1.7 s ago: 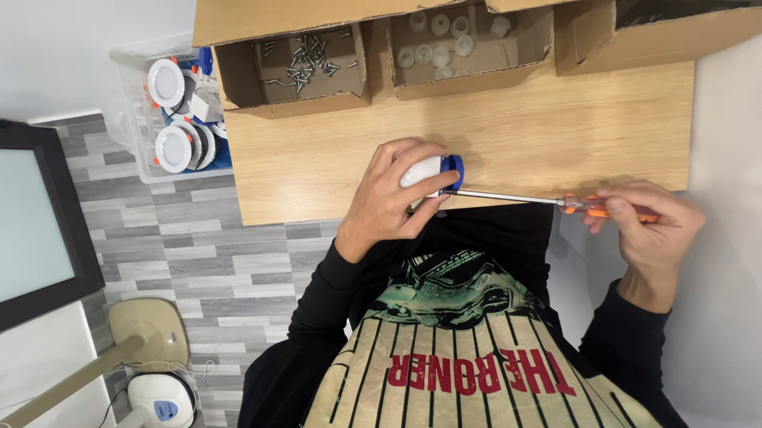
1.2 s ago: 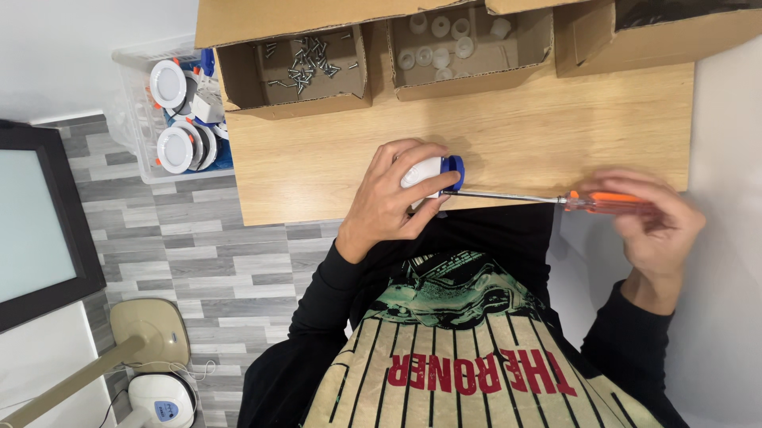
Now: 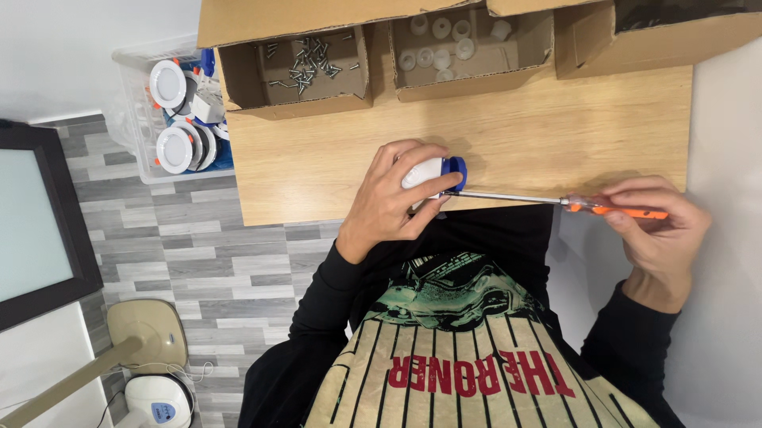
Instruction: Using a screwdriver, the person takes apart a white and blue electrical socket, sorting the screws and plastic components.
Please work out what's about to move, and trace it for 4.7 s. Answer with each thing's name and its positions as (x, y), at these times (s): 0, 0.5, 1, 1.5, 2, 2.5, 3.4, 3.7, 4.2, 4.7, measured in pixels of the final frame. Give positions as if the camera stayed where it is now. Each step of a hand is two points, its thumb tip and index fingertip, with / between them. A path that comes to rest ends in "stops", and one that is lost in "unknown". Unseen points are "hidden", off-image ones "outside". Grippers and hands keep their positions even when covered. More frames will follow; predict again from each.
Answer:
right hand: (607, 211)/(616, 200) (617, 198)/(606, 194) (596, 222)/(617, 204) (600, 218)/(618, 199) (624, 220)/(604, 192) (599, 227)/(621, 211) (596, 223)/(613, 209) (607, 206)/(610, 194) (604, 224)/(622, 218) (615, 226)/(633, 225)

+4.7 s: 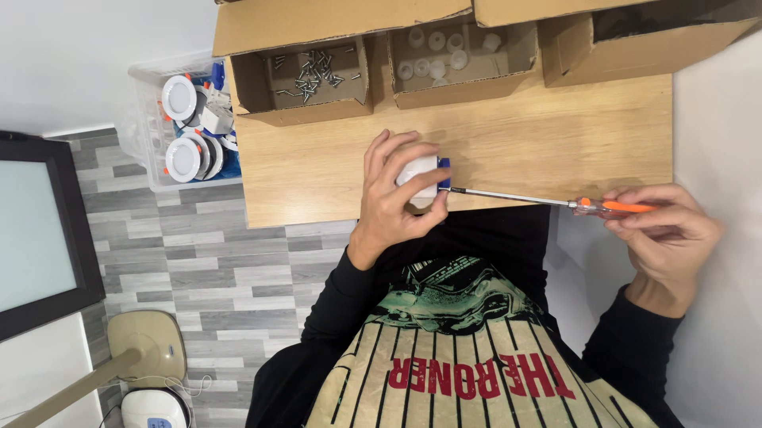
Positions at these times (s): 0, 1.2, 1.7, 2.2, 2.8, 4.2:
orange-handled screwdriver: (569, 203) (572, 191) (574, 197) (563, 196) (555, 199) (551, 205)
left hand: (447, 188)/(449, 176) (454, 194)/(434, 155) (456, 201)/(441, 179) (454, 197)/(446, 181) (450, 196)/(450, 180) (456, 203)/(457, 188)
right hand: (607, 224)/(625, 223) (626, 205)/(639, 192) (642, 194)/(647, 190) (623, 195)/(634, 190) (598, 211)/(612, 198) (588, 211)/(592, 202)

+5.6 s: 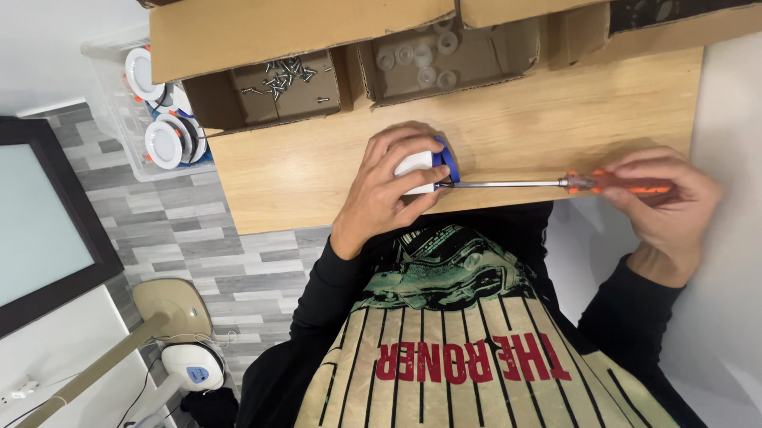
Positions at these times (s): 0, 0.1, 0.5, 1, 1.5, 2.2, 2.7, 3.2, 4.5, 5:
orange-handled screwdriver: (563, 182) (566, 181) (564, 186) (565, 180) (565, 178) (568, 179) (576, 190) (576, 191) (557, 115) (522, 118)
left hand: (449, 187)/(446, 172) (447, 188)/(446, 172) (449, 187)/(445, 173) (442, 188)/(445, 174) (440, 187)/(443, 177) (436, 183)/(443, 176) (437, 183)/(436, 183) (442, 183)/(438, 189) (439, 183)/(439, 184) (442, 185)/(443, 183)
right hand: (600, 191)/(618, 172) (599, 198)/(626, 178) (615, 175)/(615, 164) (600, 200)/(621, 174) (603, 182)/(626, 165) (607, 194)/(632, 173) (620, 212)/(646, 213) (619, 208)/(652, 215) (590, 120)/(635, 106) (485, 177)/(491, 175)

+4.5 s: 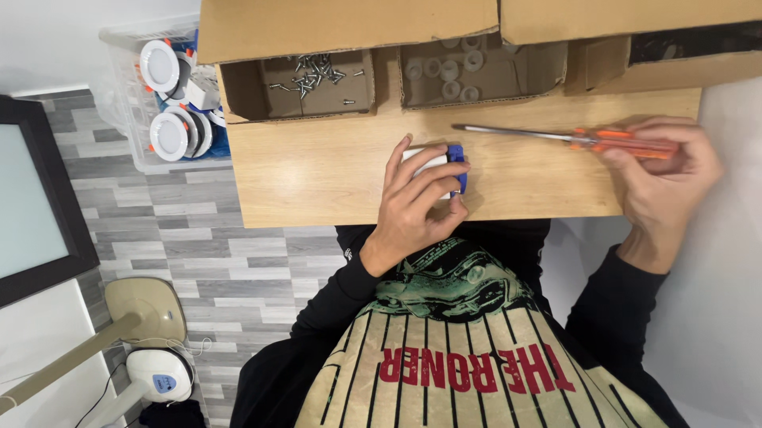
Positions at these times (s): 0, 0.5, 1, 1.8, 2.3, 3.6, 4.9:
orange-handled screwdriver: (569, 138) (544, 135) stops
white socket housing: (426, 171) (429, 171) (428, 173) (426, 174) (427, 183) (411, 181) (392, 169)
blue and black socket insert: (456, 168) (458, 169) (458, 170) (455, 169) (455, 184) (458, 184) hidden
small metal screw: (461, 193) (459, 191) (457, 190) (463, 173) hidden hidden hidden
left hand: (458, 190)/(458, 190) (459, 192)/(461, 191) (457, 195)/(464, 177) (457, 193)/(464, 178) (454, 200)/(452, 179) (446, 167)/(457, 160) outside
right hand: (599, 145)/(640, 136) (502, 187)/(510, 185) (461, 191)/(461, 194) (465, 174)/(465, 179) (403, 134)/(396, 118) (448, 193)/(464, 159) (454, 197)/(490, 157)

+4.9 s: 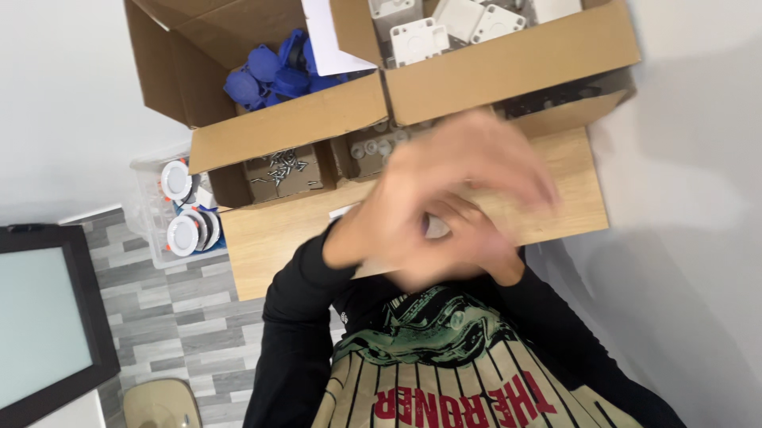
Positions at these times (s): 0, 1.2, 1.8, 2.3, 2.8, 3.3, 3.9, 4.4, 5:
orange-handled screwdriver: (458, 181) (458, 181) (458, 181) (460, 181) (462, 181) (463, 181) (431, 161) (375, 125) (364, 105)
blue and black socket insert: hidden (400, 222) (400, 224) (422, 205) (465, 166) (200, 116) (139, 59) (113, 91) (84, 109)
left hand: (515, 237)/(539, 210) (375, 424)/(450, 421) (349, 400)/(402, 422) (447, 304)/(440, 273) (484, 204)/(491, 125) (248, 161)/(127, 80) (81, 102)/(37, 12) (59, 109)/(67, 57) (36, 154)/(62, 74)
right hand: (407, 243)/(425, 205) (393, 237)/(402, 200) (393, 241)/(404, 201) (436, 235)/(471, 187) (469, 192)/(539, 154) (440, 186)/(439, 176) (591, 89)/(575, 32) (372, 100)/(317, 83) (364, 86)/(307, 80)

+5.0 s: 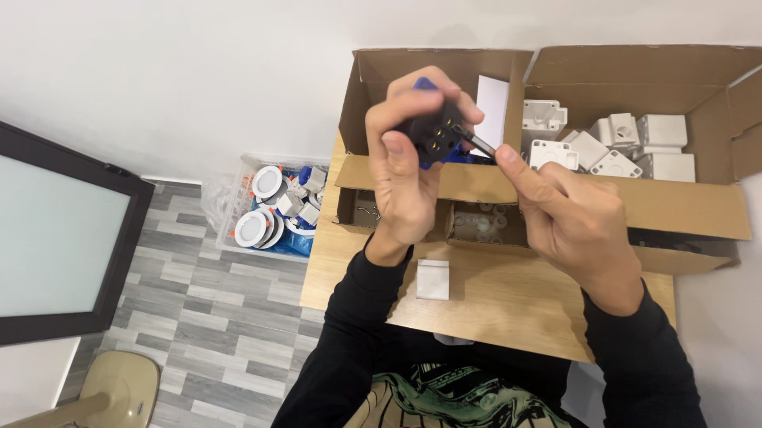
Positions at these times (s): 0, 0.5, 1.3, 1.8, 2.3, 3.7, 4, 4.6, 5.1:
orange-handled screwdriver: (542, 184) (513, 188) (521, 191) (510, 191) (516, 190) (529, 180) (529, 182) (520, 190) (533, 181)
blue and black socket insert: (436, 125) (422, 114) (418, 118) (424, 117) (418, 113) (420, 103) (430, 109) (436, 119) (431, 109)
left hand: (393, 138)/(433, 102) (385, 110)/(429, 106) (374, 116)/(419, 108) (387, 114)/(428, 109) (378, 110)/(420, 101) (384, 96)/(423, 88) (386, 99)/(432, 96) (397, 116)/(437, 110) (393, 99)/(433, 97)
right hand: (531, 171)/(504, 152) (492, 179)/(479, 148) (511, 174)/(478, 159) (488, 180)/(472, 156) (504, 174)/(476, 156) (527, 161)/(489, 142) (526, 162)/(489, 144) (495, 177)/(481, 153) (512, 166)/(491, 140)

